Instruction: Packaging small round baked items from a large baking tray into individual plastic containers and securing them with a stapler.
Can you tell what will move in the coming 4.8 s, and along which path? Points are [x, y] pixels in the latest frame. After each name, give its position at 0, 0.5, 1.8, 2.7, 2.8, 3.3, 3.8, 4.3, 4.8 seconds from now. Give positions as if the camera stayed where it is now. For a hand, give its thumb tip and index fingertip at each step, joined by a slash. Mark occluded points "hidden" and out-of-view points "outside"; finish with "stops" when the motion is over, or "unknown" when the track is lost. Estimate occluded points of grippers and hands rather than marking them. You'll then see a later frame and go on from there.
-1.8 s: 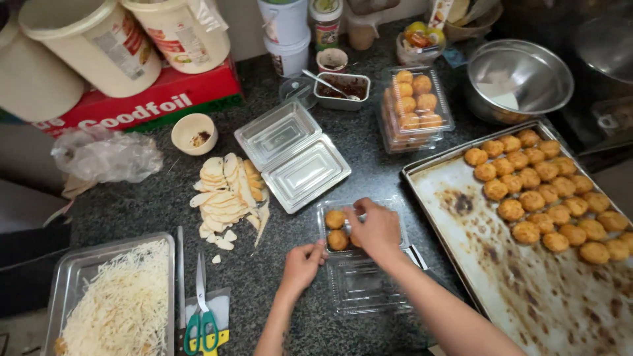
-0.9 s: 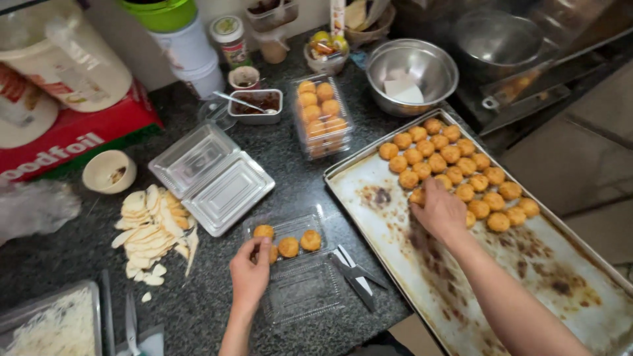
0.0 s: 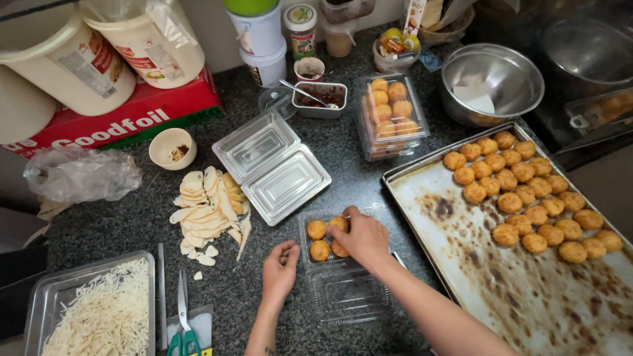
round golden pastry: [505, 234] hidden [527, 232] [419, 228] [402, 225] [364, 214] [352, 218] stops
round golden pastry: [535, 242] [535, 242] [590, 292] [435, 229] [417, 225] [378, 214] [365, 215] stops
left hand: [296, 251]/[295, 246] [314, 236]/[314, 228] [561, 262]/[564, 261] [430, 245]/[430, 218] [412, 242]/[412, 216] [362, 228]/[359, 191] [349, 228]/[351, 205] [342, 234]/[341, 222] [370, 322]/[370, 316]
right hand: [331, 230]/[349, 220] [485, 233]/[488, 218] [596, 296]/[607, 285] [445, 245]/[439, 218] [426, 242]/[420, 215] [384, 227]/[379, 201] [373, 224]/[371, 209] [389, 225]/[390, 212] [410, 285]/[417, 266]

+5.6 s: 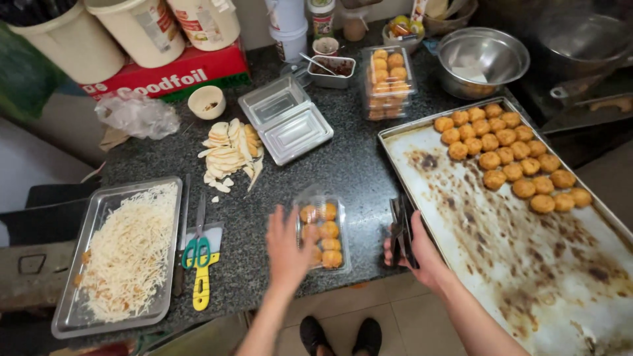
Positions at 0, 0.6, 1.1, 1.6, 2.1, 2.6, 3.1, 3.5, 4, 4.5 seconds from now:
clear plastic clamshell container: [320, 233] [350, 252] [357, 256] [356, 256] [339, 240] [343, 230] [346, 230] [347, 229] [346, 228] [313, 247]
black stapler: [402, 231] [406, 280] [387, 285] [383, 285] [394, 283] [391, 285] [374, 288] [372, 286] [383, 290] [419, 269]
round golden pastry: [329, 229] hidden hidden hidden hidden hidden hidden hidden hidden [318, 255]
round golden pastry: [330, 244] hidden hidden hidden hidden hidden hidden hidden hidden [302, 257]
round golden pastry: [332, 259] hidden hidden hidden hidden hidden hidden hidden hidden [288, 260]
left hand: [313, 232]/[298, 210] [352, 259]/[352, 232] [356, 263]/[361, 236] [356, 264]/[360, 236] [346, 246]/[343, 221] [341, 272]/[342, 277] [351, 273]/[355, 281] [350, 273]/[354, 280] [338, 269]/[340, 273] [282, 229]/[279, 220]
right hand: [418, 211]/[391, 233] [416, 265]/[406, 297] [395, 277]/[399, 308] [390, 278]/[397, 306] [400, 272]/[394, 302] [399, 276]/[395, 310] [381, 280]/[384, 314] [380, 279]/[384, 312] [381, 283]/[386, 310] [403, 285]/[397, 252]

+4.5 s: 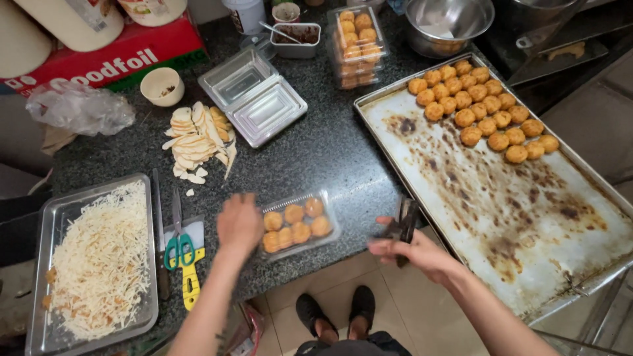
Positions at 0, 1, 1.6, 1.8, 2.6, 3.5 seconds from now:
clear plastic clamshell container: [295, 225] [295, 242] [294, 247] [294, 247] [275, 235] [270, 196]
black stapler: [404, 230] [373, 253] [356, 256] [354, 255] [348, 198] [348, 193]
left hand: [260, 213]/[255, 204] [338, 224]/[337, 230] [342, 235]/[340, 242] [343, 235]/[340, 241] [237, 233]/[224, 215] [250, 200]/[251, 201]
right hand: [390, 248]/[381, 217] [380, 241]/[385, 276] [364, 249]/[377, 275] [363, 250]/[376, 276] [348, 208]/[366, 195] [295, 196]/[304, 193]

